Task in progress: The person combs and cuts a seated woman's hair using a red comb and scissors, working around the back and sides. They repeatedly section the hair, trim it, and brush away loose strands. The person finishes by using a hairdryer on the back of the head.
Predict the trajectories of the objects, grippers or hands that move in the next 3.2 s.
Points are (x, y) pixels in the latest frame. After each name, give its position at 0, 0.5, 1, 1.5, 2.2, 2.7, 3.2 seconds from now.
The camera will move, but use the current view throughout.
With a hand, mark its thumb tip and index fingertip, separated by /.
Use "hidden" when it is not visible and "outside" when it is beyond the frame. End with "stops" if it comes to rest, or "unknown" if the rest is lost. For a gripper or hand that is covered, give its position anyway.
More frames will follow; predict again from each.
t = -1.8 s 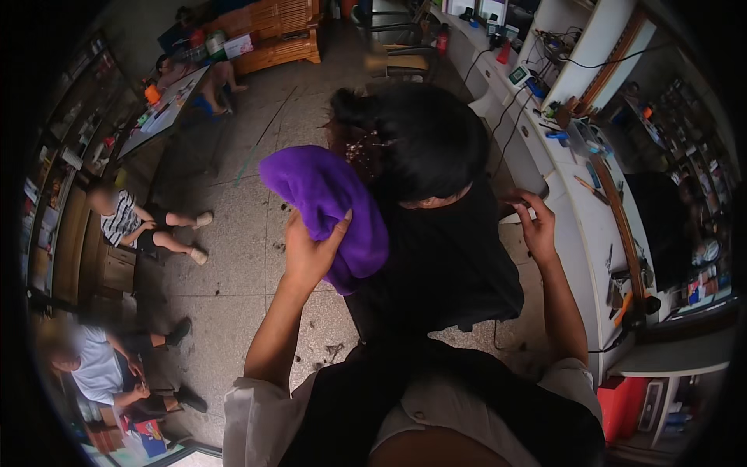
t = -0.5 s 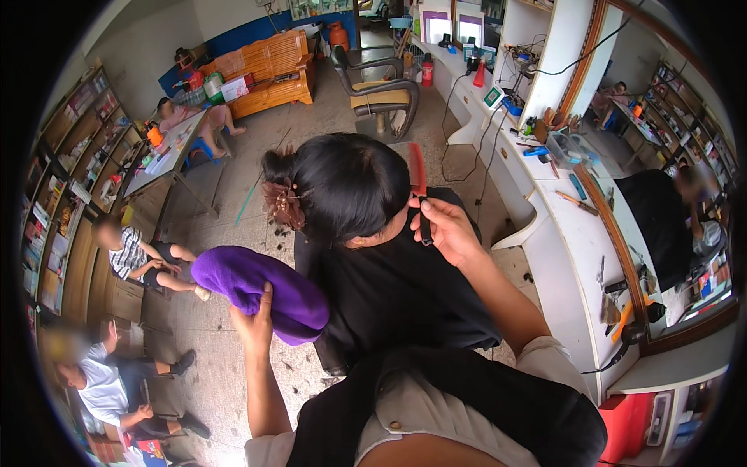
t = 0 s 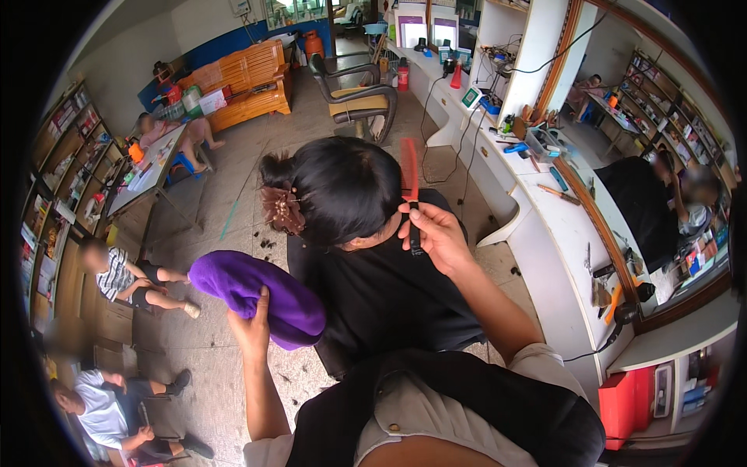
red comb with black handle: (412, 193) (403, 194) (412, 225) (402, 216) (424, 194) (432, 203) (427, 198)
right hand: (415, 211)/(401, 210) (396, 218)/(388, 217) (400, 240)/(393, 242) (394, 230)/(385, 232) (427, 209)/(416, 209) (441, 213)/(431, 216) (436, 201)/(427, 204)

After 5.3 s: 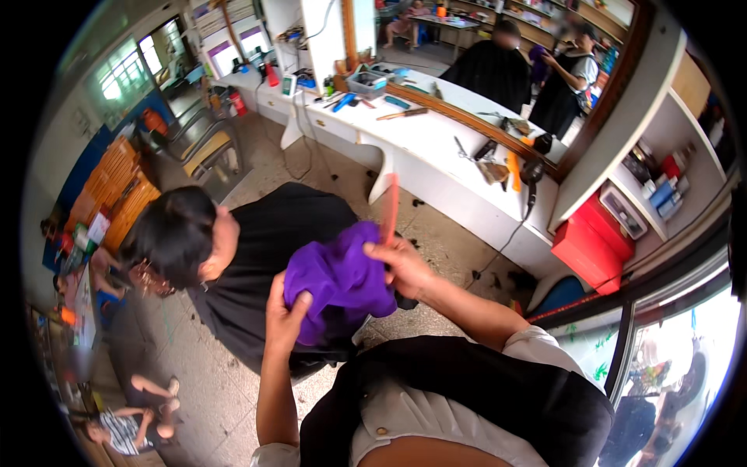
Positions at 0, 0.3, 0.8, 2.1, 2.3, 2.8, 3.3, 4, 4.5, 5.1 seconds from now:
purple towel: (338, 280) (374, 283) (355, 282) (546, 218) stops
red comb with black handle: (389, 224) (446, 229) (493, 199) (494, 168) stops
silver hair scissors: hidden hidden hidden (494, 161) (494, 161) hidden hidden (396, 221) (277, 209) (241, 219)
left hand: (321, 304)/(307, 274) (376, 255)/(373, 242) (384, 240)/(386, 233) (459, 147)/(459, 137) (474, 150)/(476, 143) (411, 175)/(412, 165) (271, 154)/(265, 138) (242, 202)/(233, 188) (236, 208)/(223, 195) (240, 214)/(223, 199)
right hand: (372, 240)/(371, 248) (437, 244)/(435, 244) (495, 203)/(491, 210) (532, 178)/(539, 169) (501, 167)/(503, 167) (490, 164)/(493, 166) (499, 154)/(497, 155) (390, 194)/(382, 204) (287, 214)/(272, 225) (255, 216)/(241, 244)

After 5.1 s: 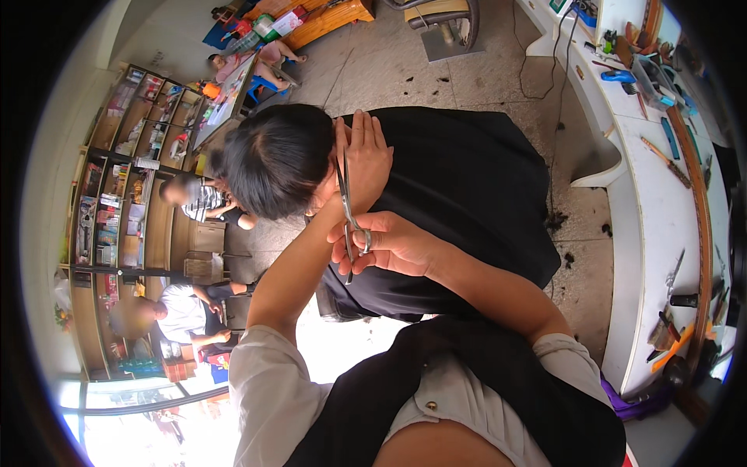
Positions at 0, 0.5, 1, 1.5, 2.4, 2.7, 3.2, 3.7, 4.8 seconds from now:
silver hair scissors: (347, 210) (338, 207) (336, 200) (335, 193) (339, 194) (338, 190) (341, 188) (340, 187) (342, 177)
right hand: (358, 234)/(331, 241) (344, 226)/(325, 239) (343, 218)/(319, 229) (337, 209)/(315, 219) (341, 209)/(320, 221) (338, 205)/(317, 215) (345, 201)/(322, 216) (340, 199)/(321, 211) (343, 181)/(324, 199)

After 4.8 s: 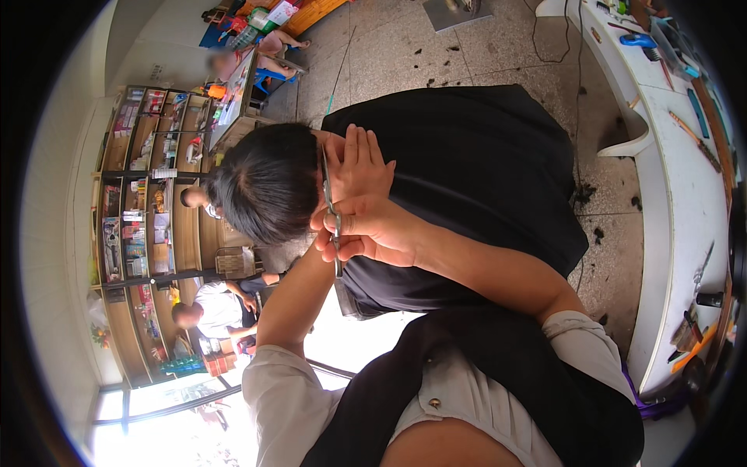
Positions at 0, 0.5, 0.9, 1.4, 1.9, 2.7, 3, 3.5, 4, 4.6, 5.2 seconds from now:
silver hair scissors: (330, 204) (330, 206) (329, 204) (330, 194) (336, 189) (333, 184) (337, 181) (367, 158) (387, 145) (349, 134) (344, 141)
left hand: (388, 163)/(368, 133) (388, 165)/(368, 134) (387, 166)/(368, 135) (366, 165)/(362, 132) (349, 159)/(366, 127) unknown
right hand: (328, 215)/(315, 229) (330, 215)/(315, 231) (328, 213)/(315, 228) (332, 200)/(318, 221) (339, 189)/(322, 215) (331, 176)/(319, 201) (339, 176)/(323, 204) (371, 184)/(359, 189) (432, 121)/(416, 124) (374, 95)/(373, 97) (366, 102)/(365, 106)

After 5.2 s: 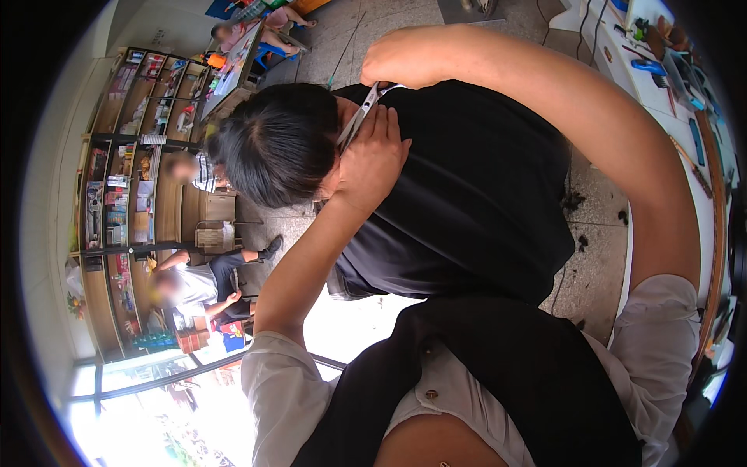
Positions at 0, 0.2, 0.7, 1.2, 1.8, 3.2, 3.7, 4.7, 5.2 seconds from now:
silver hair scissors: (364, 110) (365, 112) (361, 119) (361, 117) (372, 119) (367, 129) (382, 128) (397, 127) (375, 134)
right hand: (393, 74)/(391, 79) (391, 78)/(389, 81) (385, 85)/(389, 86) (382, 87)/(390, 83) (412, 79)/(409, 84) (416, 101)/(405, 104) (434, 113)/(419, 105) (456, 117)/(442, 105) (437, 126)/(430, 110)

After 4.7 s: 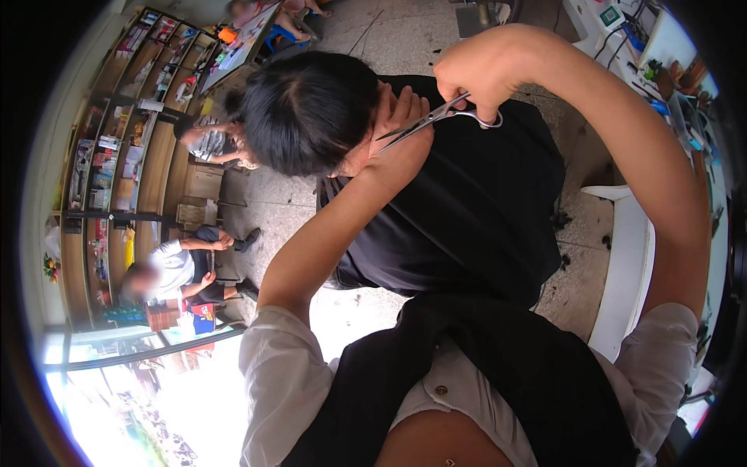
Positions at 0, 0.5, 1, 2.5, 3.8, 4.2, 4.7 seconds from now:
silver hair scissors: (434, 116) (419, 116) (412, 118) (415, 162) (489, 279) (539, 283) (639, 308)
left hand: (421, 127)/(424, 102) (422, 126)/(423, 100) (421, 124)/(423, 99) (439, 134)/(432, 106) (429, 123)/(424, 95) (431, 119)/(428, 93) (417, 120)/(415, 94)
right hand: (492, 117)/(481, 104) (481, 119)/(474, 105) (474, 120)/(472, 109) (469, 172)/(466, 158) (481, 311)/(478, 296) (516, 304)/(519, 292) (631, 314)/(632, 314)

